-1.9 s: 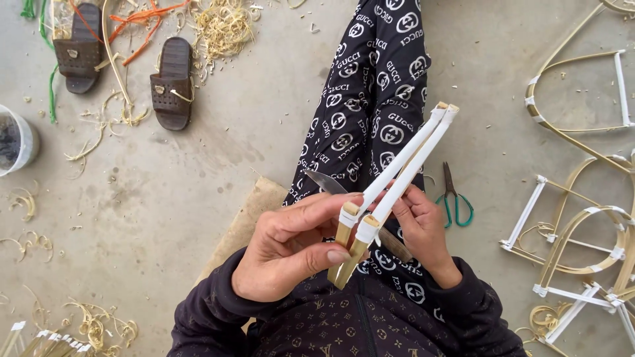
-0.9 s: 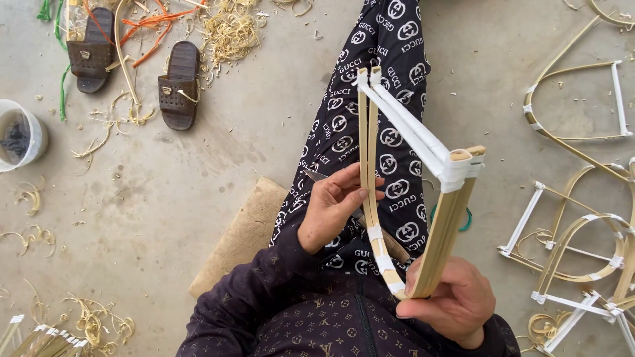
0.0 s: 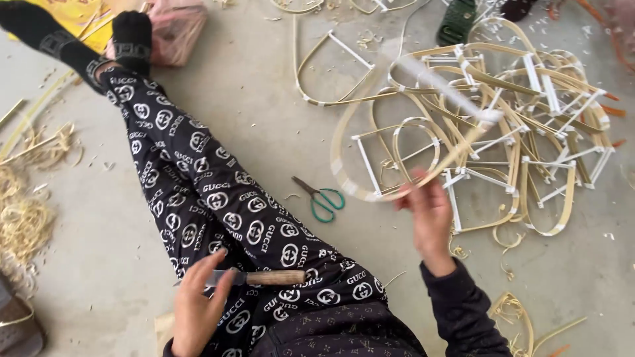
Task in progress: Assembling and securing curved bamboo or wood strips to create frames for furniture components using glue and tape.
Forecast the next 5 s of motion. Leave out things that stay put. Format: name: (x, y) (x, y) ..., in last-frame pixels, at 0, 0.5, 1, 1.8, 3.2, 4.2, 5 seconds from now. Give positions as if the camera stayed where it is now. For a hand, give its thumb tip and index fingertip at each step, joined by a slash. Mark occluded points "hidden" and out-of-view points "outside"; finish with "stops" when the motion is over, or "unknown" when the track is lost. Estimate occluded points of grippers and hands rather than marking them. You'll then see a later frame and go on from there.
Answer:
double bamboo arch frame with white crossbars: (412, 129) (456, 95) (456, 95) hidden hidden hidden hidden
knife with wooden handle: (248, 278) (235, 288) (347, 200) (352, 210) stops
left hand: (227, 271)/(217, 250) (251, 291)/(258, 267) (233, 298)/(229, 277) outside outside outside outside
right hand: (407, 191)/(404, 176) (273, 297)/(258, 258) (352, 224)/(357, 204) (288, 258)/(282, 243) unknown

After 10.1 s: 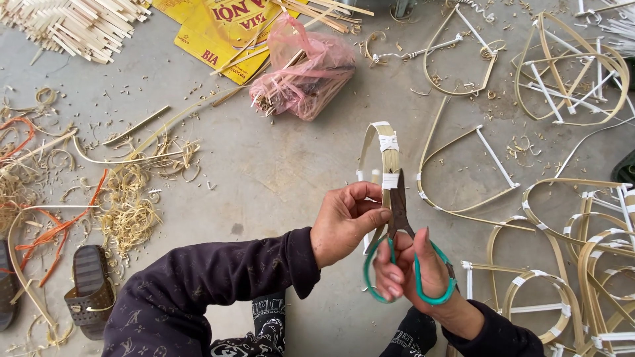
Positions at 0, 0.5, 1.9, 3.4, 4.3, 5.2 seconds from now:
green-handled scissors: (402, 240) (399, 242) (405, 256) (407, 252) (369, 261) (369, 261)
taped bamboo arch frame: (382, 174) (348, 174) (375, 184) (347, 127) (363, 171) (374, 177)
left hand: (386, 214)/(390, 199) (367, 202)/(379, 178) (382, 249)/(388, 245) (340, 195)/(354, 188) (342, 186)/(351, 153) (319, 168)/(328, 129)
right hand: (432, 230)/(387, 259) (437, 239)/(375, 265) (434, 251)/(391, 284) (419, 249)/(398, 274) (401, 209)/(400, 206) (507, 164)/(495, 158)

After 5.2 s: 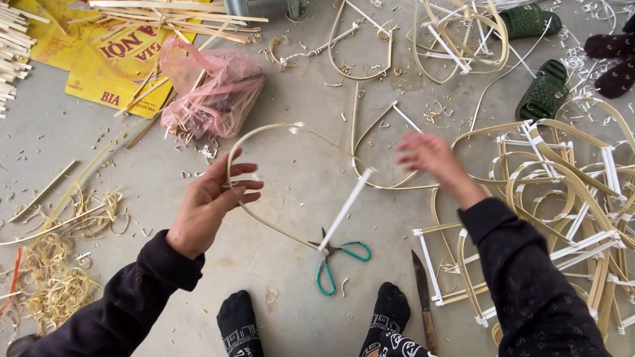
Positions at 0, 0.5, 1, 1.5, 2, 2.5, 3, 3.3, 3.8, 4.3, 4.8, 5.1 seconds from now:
taped bamboo arch frame: (298, 183) (320, 192) (342, 197) (302, 237) (462, 98) hidden hidden hidden hidden hidden hidden hidden
bamboo arch frame with long loose outer strip: (389, 147) (389, 147) (389, 147) (389, 147) (389, 147) (389, 147) (332, 165) (340, 190) stops
curved bamboo strip: hidden hidden hidden hidden hidden hidden hidden hidden (429, 35) (364, 72) (305, 212) (285, 265)
white tape-wrapped crossbar: hidden hidden hidden hidden hidden hidden hidden hidden hidden (361, 31) (352, 157) (356, 197)
left hand: (240, 191)/(239, 150) (253, 183)/(256, 154) (269, 184)/(283, 163) (271, 196)/(279, 177) (276, 200)/(273, 175) (288, 189)/(288, 175) (273, 141)/(282, 137) (277, 160)/(278, 153) (294, 171)/(296, 154) (298, 177)/(296, 164) (294, 142)/(308, 136) (292, 177)/(310, 169)
right hand: (417, 137)/(407, 134) (389, 164)/(363, 184) (373, 180)/(360, 172) (357, 203)/(347, 187) (465, 114)/(458, 119) (374, 194)/(375, 178) (333, 211)/(327, 203) (344, 169)/(340, 159) (401, 88)/(426, 59) (370, 126)/(374, 123) (347, 220)/(336, 209) (365, 162)/(348, 169)

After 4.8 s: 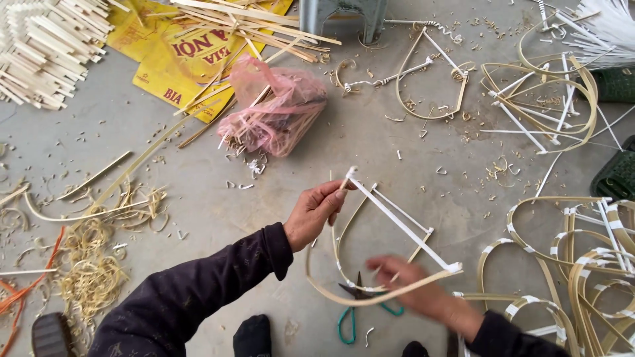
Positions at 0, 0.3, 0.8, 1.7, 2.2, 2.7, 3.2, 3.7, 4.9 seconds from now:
curved bamboo strip: (342, 283) (315, 352) (318, 347) (281, 340) (246, 343) (259, 299) (187, 313) outside outside
white tape-wrapped crossbar: (402, 223) (401, 278) (384, 276) outside (361, 339) (378, 316) (438, 340) (395, 298) (368, 278)
left hand: (342, 194)/(357, 188) (335, 239)/(355, 230) (352, 289)/(370, 284) outside (333, 288)/(339, 286) (332, 339)/(332, 330) (249, 332)/(264, 329) (299, 295)/(310, 259) (350, 270)/(366, 252)
right hand: (380, 282)/(370, 266) (416, 233)/(394, 232) (454, 253)/(425, 250) outside outside (354, 351)/(365, 351) outside (461, 218)/(469, 258) (363, 283)/(364, 268)

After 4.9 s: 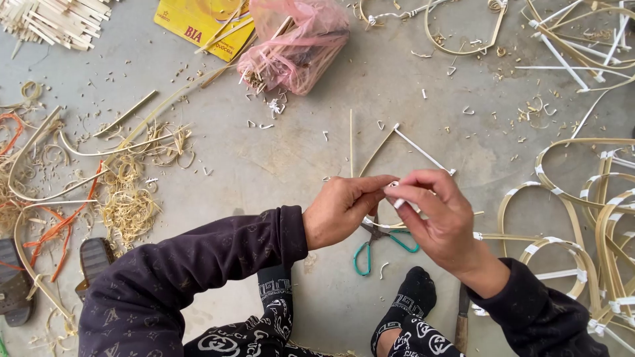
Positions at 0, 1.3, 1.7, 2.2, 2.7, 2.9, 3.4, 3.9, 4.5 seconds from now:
bamboo arch frame with long loose outer strip: (399, 169) (399, 169) (399, 169) (399, 169) (389, 191) (349, 187) (326, 221) (336, 216) (331, 227)
white tape-wrapped crossbar: (399, 198) (348, 201) (343, 198) (391, 172) (479, 130) (517, 107) (379, 167) (425, 152) (434, 168)
left hand: (380, 192)/(397, 176) (376, 198)/(385, 174) (388, 198)/(399, 167) (400, 165)/(401, 126) (355, 132)/(352, 118) (362, 103)/(370, 87) (400, 130)/(419, 125) (426, 151)/(440, 150) (455, 183)/(464, 162)
right hand: (393, 203)/(397, 185) (389, 204)/(385, 196) (401, 192)/(393, 197) (427, 174)/(425, 169) (533, 157)/(537, 153) (581, 145)/(587, 147) (448, 159)/(459, 151) (453, 164)/(460, 156) (478, 170)/(482, 159)

